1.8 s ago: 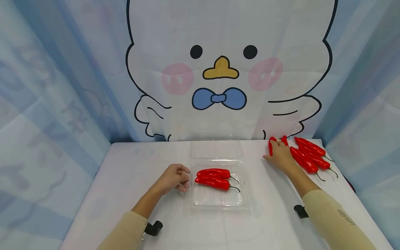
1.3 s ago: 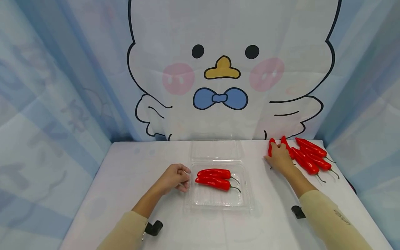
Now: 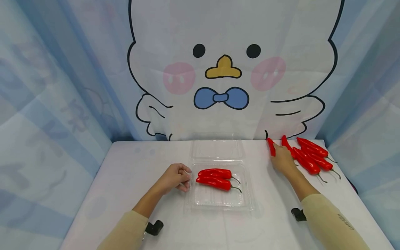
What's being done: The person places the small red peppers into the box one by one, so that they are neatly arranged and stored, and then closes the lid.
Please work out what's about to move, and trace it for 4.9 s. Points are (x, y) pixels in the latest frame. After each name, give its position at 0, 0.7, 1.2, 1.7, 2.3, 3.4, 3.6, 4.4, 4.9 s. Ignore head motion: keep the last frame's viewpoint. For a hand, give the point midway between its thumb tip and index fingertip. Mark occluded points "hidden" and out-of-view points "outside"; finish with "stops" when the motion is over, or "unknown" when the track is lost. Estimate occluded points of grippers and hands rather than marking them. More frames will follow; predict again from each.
slender red chili pepper: (273, 148) (271, 148) (271, 149) (272, 151) (268, 150) (250, 157) (246, 159) (227, 170) (219, 177)
right hand: (271, 151) (272, 152) (272, 153) (274, 155) (272, 154) (257, 160) (253, 162) (235, 171) (228, 177)

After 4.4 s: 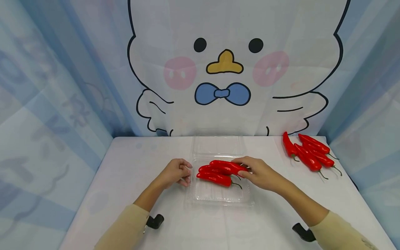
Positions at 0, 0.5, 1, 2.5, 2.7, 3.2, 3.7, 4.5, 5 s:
slender red chili pepper: (227, 167) (219, 174) (215, 180) (214, 186) stops
right hand: (236, 168) (228, 174) (224, 180) (220, 187) (221, 187) (221, 189) (223, 189) (223, 190) (228, 185)

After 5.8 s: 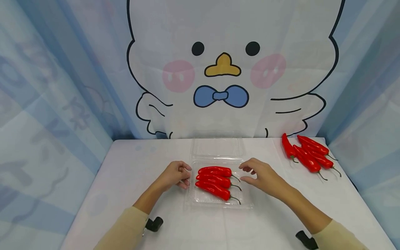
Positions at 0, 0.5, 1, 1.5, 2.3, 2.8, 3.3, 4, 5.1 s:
right hand: (241, 174) (255, 165) (266, 157) (280, 151) (290, 145) (289, 145) (288, 146) (285, 148) (283, 150)

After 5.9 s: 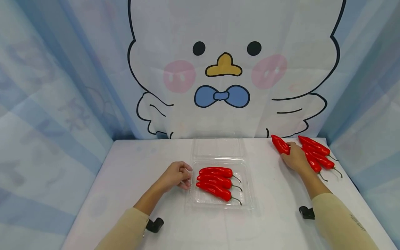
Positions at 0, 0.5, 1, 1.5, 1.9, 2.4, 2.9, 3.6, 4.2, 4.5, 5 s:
plump red chili pepper: (281, 146) (284, 147) (284, 149) (281, 151) (275, 151) (266, 153) (253, 157) (235, 168) (225, 178) (220, 182) (213, 186)
right hand: (285, 150) (287, 152) (287, 155) (284, 156) (278, 157) (269, 158) (257, 161) (240, 171) (228, 180) (224, 183) (217, 187)

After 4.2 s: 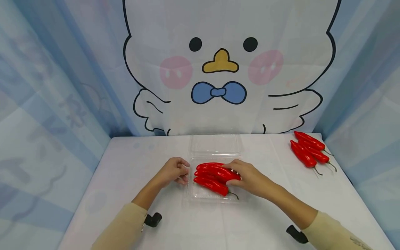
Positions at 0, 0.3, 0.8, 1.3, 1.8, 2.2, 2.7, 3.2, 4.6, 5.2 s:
plump red chili pepper: (222, 174) (217, 178) (210, 182) (208, 185) (208, 188) (209, 188) (209, 192) stops
right hand: (225, 176) (221, 179) (214, 183) (211, 187) (211, 190) (212, 189) (213, 192) (214, 193) stops

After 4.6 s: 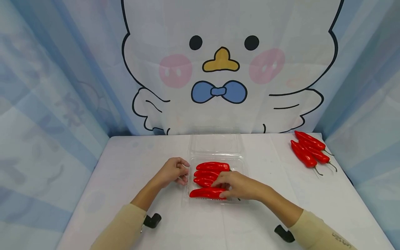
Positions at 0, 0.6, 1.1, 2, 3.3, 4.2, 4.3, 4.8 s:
right hand: (217, 193) (216, 192) (217, 192) (222, 186) (270, 162) (298, 153) (300, 152) (305, 156)

